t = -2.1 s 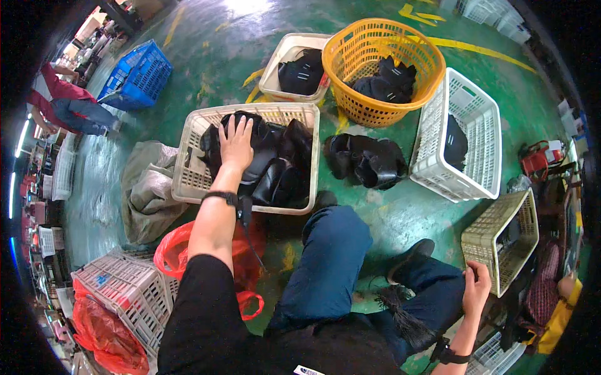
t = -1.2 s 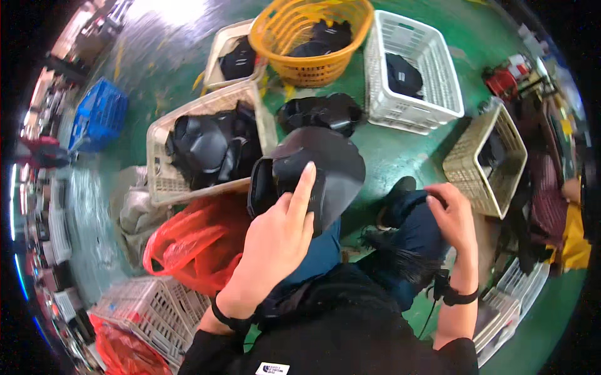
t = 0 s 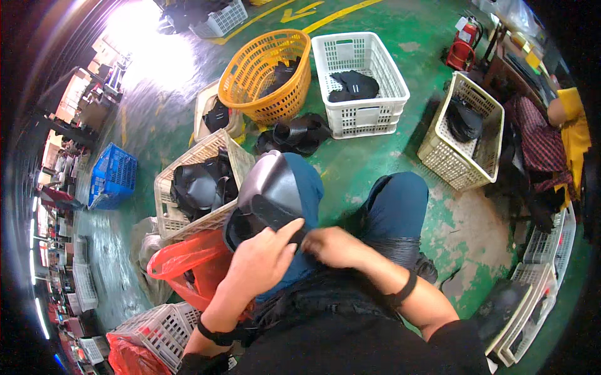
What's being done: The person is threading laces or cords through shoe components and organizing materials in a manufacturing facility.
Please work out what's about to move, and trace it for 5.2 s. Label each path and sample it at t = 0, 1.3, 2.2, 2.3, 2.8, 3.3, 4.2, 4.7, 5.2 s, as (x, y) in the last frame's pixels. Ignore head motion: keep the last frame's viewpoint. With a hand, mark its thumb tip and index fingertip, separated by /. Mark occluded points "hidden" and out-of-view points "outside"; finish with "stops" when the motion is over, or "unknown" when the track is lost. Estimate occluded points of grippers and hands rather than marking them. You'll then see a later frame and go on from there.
black leather shoe upper: (266, 202) (282, 177) (283, 179) (283, 179) (283, 179) (283, 179) (283, 179) (283, 179) (293, 182)
black shoelace: hidden hidden hidden hidden (416, 251) (423, 241) (339, 251) (326, 211) (316, 181)
left hand: (290, 248)/(295, 222) (263, 230)/(261, 186) (330, 265)/(349, 242) (342, 261)/(359, 230) (362, 259)/(367, 251) (339, 258)/(341, 254) (329, 231)/(328, 261) (272, 228)/(286, 212) (288, 187)/(289, 176)
right hand: (310, 245)/(308, 246) (325, 202)/(331, 169) (378, 247)/(377, 240) (382, 245)/(379, 238) (447, 238)/(451, 243) (481, 210)/(483, 207) (364, 279)/(361, 263) (376, 152)/(380, 150) (312, 180)/(315, 182)

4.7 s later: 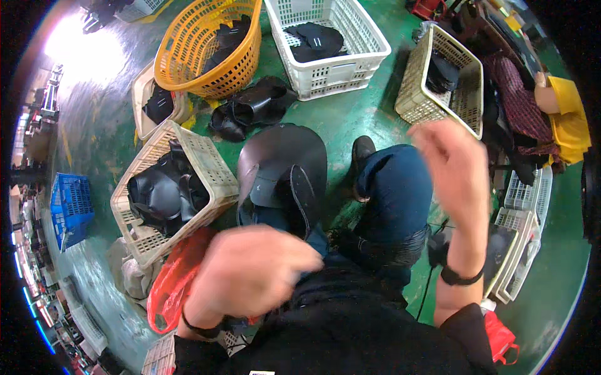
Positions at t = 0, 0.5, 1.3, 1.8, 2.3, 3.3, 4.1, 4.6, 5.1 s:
black shoelace: (348, 221) (321, 179) (380, 170) (385, 173) (388, 172) (359, 170) (372, 164) (363, 165) (353, 168)
left hand: (295, 267)/(309, 243) (285, 192)/(283, 178) (272, 177)/(272, 174) (285, 197)/(283, 179) (272, 186)/(272, 182) (230, 185)/(249, 177) (234, 185)/(250, 179) (244, 193)/(244, 181) (247, 188)/(258, 182)
right hand: (410, 147)/(410, 142) (317, 180)/(318, 180) (292, 177)/(286, 155) (292, 161)/(293, 158) (292, 186)/(291, 173) (277, 189)/(291, 186) (275, 191)/(288, 184) (261, 203)/(269, 196) (271, 194)/(278, 188)

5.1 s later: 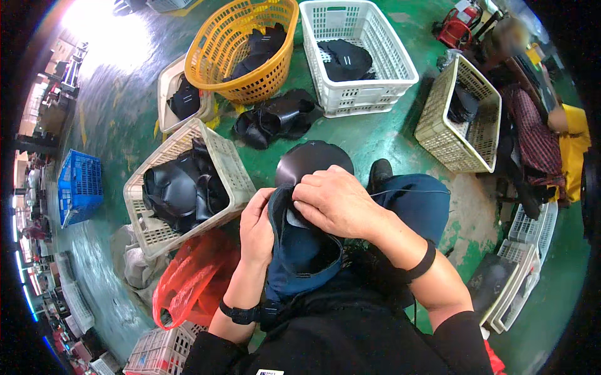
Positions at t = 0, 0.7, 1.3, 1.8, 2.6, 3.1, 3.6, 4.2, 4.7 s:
black shoelace: (380, 193) (244, 198) (399, 208) (397, 201) (382, 193) (396, 202) (303, 186) (295, 200) (290, 198)
left hand: (275, 198)/(287, 194) (147, 197)/(151, 202) (294, 211)/(288, 180) (297, 208)/(297, 186) (290, 207)/(293, 184) (293, 208)/(292, 181) (280, 211)/(285, 197) (278, 214)/(283, 194) (283, 205)/(286, 194)
right hand: (301, 208)/(308, 203) (308, 214)/(312, 200) (308, 206)/(313, 183) (505, 230)/(499, 234) (480, 171)/(472, 171) (502, 176)/(495, 177) (313, 196)/(320, 195) (303, 207)/(312, 207) (300, 202)/(308, 200)

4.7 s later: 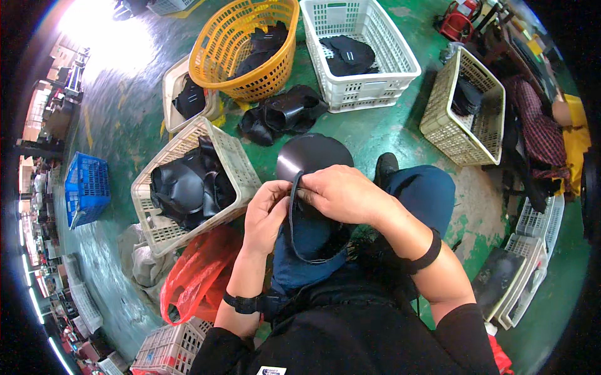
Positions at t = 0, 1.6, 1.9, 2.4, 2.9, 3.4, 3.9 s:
black shoelace: (294, 190) (294, 182) (337, 190) (362, 190) (334, 187) (339, 205) (336, 205)
left hand: (287, 198)/(291, 187) (335, 199)/(343, 181) (331, 193)/(336, 175) (315, 207)/(321, 177) (317, 197)/(325, 183) (329, 205)/(327, 199) (328, 206)/(325, 205)
right hand: (304, 194)/(312, 193) (357, 192)/(354, 203) (343, 198)/(343, 201) (471, 151)/(464, 154) (346, 188)/(351, 183) (351, 194)/(347, 200) (354, 192)/(341, 194)

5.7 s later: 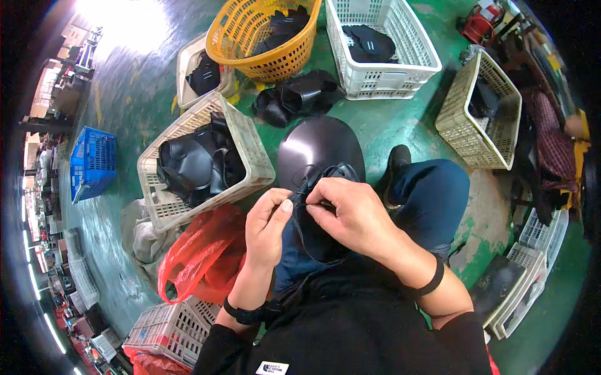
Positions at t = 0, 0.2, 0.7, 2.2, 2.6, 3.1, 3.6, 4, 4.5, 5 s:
black leather shoe upper: (319, 183) (321, 181) (319, 177) (322, 174) (319, 184) (335, 201) (334, 187) (339, 187) (326, 176) (320, 175)
black shoelace: (315, 178) (315, 176) (319, 182) (323, 195) (321, 189) (326, 178) (336, 187) (327, 221) (317, 161) (316, 158)
left hand: (289, 201)/(294, 204) (288, 203)/(294, 203) (306, 211)/(310, 204) (282, 222)/(265, 170) (276, 216)/(285, 182) (332, 178)/(341, 179) (329, 178)/(349, 173) (327, 172)/(352, 149) (263, 181)/(280, 161) (292, 150)/(274, 154)
right hand: (313, 210)/(318, 201) (315, 213)/(319, 204) (322, 219)/(327, 211) (374, 203)/(373, 171) (412, 196)/(379, 175) (354, 192)/(321, 82) (380, 229)/(387, 215) (336, 143)/(310, 155) (358, 146)/(359, 138) (357, 154)/(343, 164)

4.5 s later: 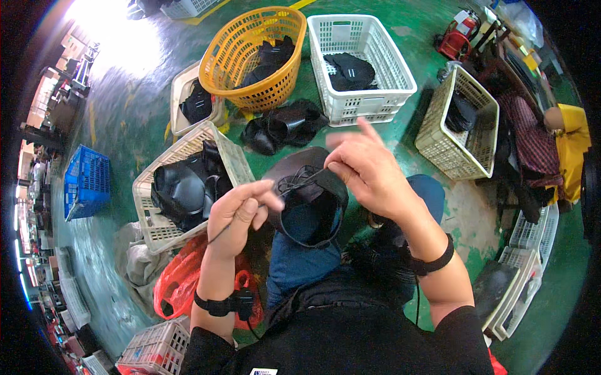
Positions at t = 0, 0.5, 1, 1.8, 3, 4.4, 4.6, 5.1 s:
black shoelace: (299, 183) (298, 180) (296, 177) (291, 174) (300, 180) (299, 188) (298, 188) (305, 201)
left hand: (253, 200)/(267, 183) (278, 174)/(262, 179) (300, 182)/(288, 184) (292, 184)/(285, 186) (285, 208)/(281, 207) (279, 202)/(281, 183) (286, 203)/(282, 173) (282, 216)/(285, 176)
right hand: (333, 168)/(334, 161) (332, 175)/(321, 184) (301, 174)/(297, 165) (300, 181)/(298, 170) (318, 163)/(317, 167) (327, 151)/(317, 169) (321, 161)/(316, 169) (323, 188)/(312, 180)

